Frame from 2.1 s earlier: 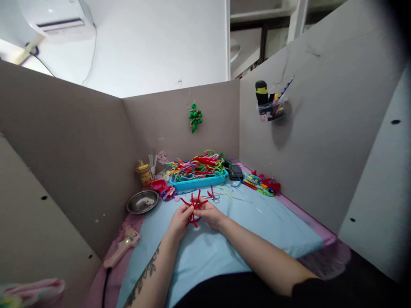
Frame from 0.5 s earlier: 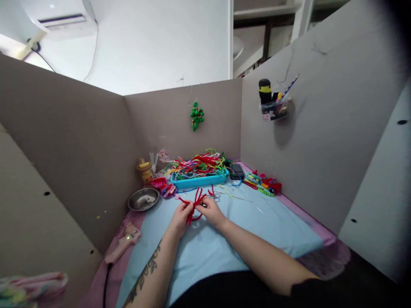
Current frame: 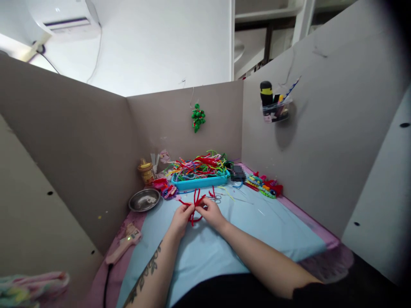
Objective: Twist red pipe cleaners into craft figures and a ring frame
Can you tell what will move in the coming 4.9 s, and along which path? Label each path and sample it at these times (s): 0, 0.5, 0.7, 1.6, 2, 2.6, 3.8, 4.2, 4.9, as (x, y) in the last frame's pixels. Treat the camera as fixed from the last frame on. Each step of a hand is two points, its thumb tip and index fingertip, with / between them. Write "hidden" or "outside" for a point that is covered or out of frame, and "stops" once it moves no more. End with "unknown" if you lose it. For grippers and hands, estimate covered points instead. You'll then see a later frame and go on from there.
right hand: (196, 207)/(196, 207) (196, 207)/(195, 210) (198, 207)/(195, 209) (201, 206)/(198, 209) (199, 209)/(197, 212) (198, 209)/(195, 214) (199, 213)/(202, 214) (199, 210)/(197, 213) (197, 207)/(194, 207)

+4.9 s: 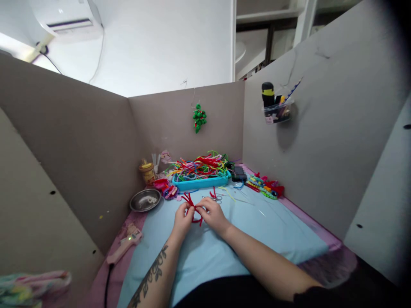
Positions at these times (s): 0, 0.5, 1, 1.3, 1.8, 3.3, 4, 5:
red pipe cleaner star figure: (193, 206) (193, 206) (196, 208) (200, 204) (194, 207) (195, 209) (198, 211) (200, 202)
right hand: (198, 208)/(195, 207) (194, 208)/(195, 209) (196, 208)/(199, 211) (199, 203)/(202, 207) (194, 213)/(195, 208) (198, 206)/(201, 207) (197, 211)/(199, 213) (203, 198)/(204, 204)

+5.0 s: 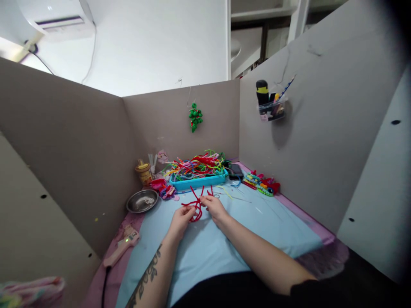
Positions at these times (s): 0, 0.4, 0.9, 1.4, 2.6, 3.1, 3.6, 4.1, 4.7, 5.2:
red pipe cleaner star figure: (198, 201) (200, 198) (200, 198) (202, 197) (192, 208) (194, 211) (193, 208) (194, 209) stops
left hand: (196, 207)/(196, 211) (190, 204)/(192, 201) (193, 206)/(198, 211) (203, 216)/(205, 222) (194, 209)/(195, 210) (195, 213)/(195, 215) (193, 207)/(193, 214) (196, 209)/(195, 213) (196, 209)/(196, 212) (196, 209)/(195, 215)
right hand: (200, 197)/(201, 203) (200, 198)/(204, 201) (200, 198)/(202, 200) (202, 196)/(206, 199) (194, 210)/(196, 214) (196, 211)/(196, 213) (195, 206)/(195, 203) (195, 204)/(197, 206) stops

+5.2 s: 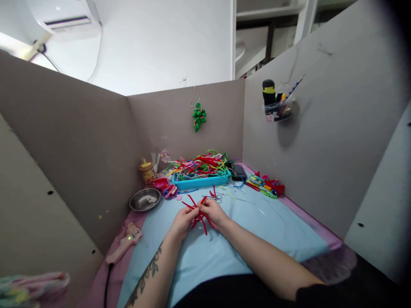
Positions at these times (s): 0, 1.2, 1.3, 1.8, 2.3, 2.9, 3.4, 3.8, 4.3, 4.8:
red pipe cleaner star figure: (198, 210) (199, 211) (198, 211) (197, 211) (197, 208) (199, 207) (203, 204) (207, 197) (200, 195) (197, 201)
red pipe cleaner ring: (196, 215) (196, 215) (196, 215) (196, 215) (196, 215) (196, 215) (196, 215) (195, 212) (193, 217) (190, 207)
left hand: (199, 208)/(197, 215) (201, 211)/(201, 212) (200, 210)/(200, 210) (199, 211)/(197, 216) (199, 209)/(196, 208) (199, 209)/(196, 208) (194, 207)/(193, 206) (186, 213)/(183, 215) (187, 209)/(186, 213) (185, 203)/(183, 197)
right hand: (198, 206)/(199, 207) (198, 205)/(198, 207) (198, 204)/(197, 204) (205, 197)/(207, 201) (197, 210)/(199, 210) (197, 208)/(200, 210) (201, 201)/(206, 205) (207, 195)/(210, 199) (205, 201)/(201, 195) (203, 205)/(198, 202)

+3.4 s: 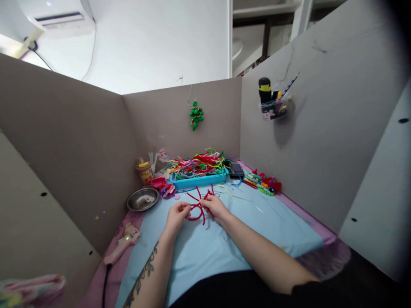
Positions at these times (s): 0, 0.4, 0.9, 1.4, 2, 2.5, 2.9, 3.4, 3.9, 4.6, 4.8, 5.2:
red pipe cleaner star figure: (201, 203) (205, 195) (198, 194) (195, 200) (201, 194) (191, 202) (198, 195) (191, 205) (188, 204) (193, 211) (197, 199) (192, 203)
red pipe cleaner ring: (194, 212) (193, 211) (191, 216) (188, 206) (184, 236) stops
left hand: (192, 205)/(191, 205) (184, 211)/(182, 214) (185, 208)/(184, 212) (183, 202)/(181, 196) (191, 210)/(191, 207) (189, 205)/(184, 197) (189, 203)/(181, 193) (192, 205)/(190, 212) (187, 203)/(185, 209) (186, 205)/(188, 207) (176, 198)/(184, 195) (192, 203)/(192, 205)
right hand: (199, 200)/(204, 204) (204, 194)/(208, 197) (202, 199)/(199, 193) (201, 203)/(196, 201) (209, 196)/(203, 194) (200, 206)/(192, 205) (199, 197)/(200, 199) (193, 209)/(196, 212) (193, 214)/(192, 215) (194, 210)/(197, 215) (197, 200)/(199, 206) (192, 207)/(192, 211)

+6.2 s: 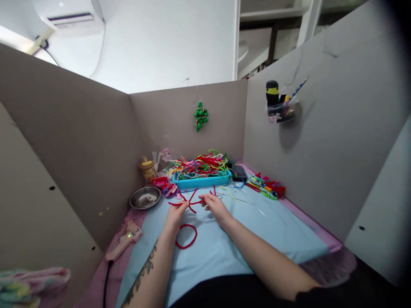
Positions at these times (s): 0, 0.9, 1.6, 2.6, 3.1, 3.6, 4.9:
red pipe cleaner star figure: (189, 204) (199, 202) (194, 208) (192, 207) (189, 206) (192, 207) (194, 207)
right hand: (203, 199)/(198, 200) (200, 203)/(202, 207) (197, 211)/(199, 214) (195, 213)/(197, 214) (198, 212)/(199, 213) (204, 200)/(201, 199) (195, 210)/(197, 213)

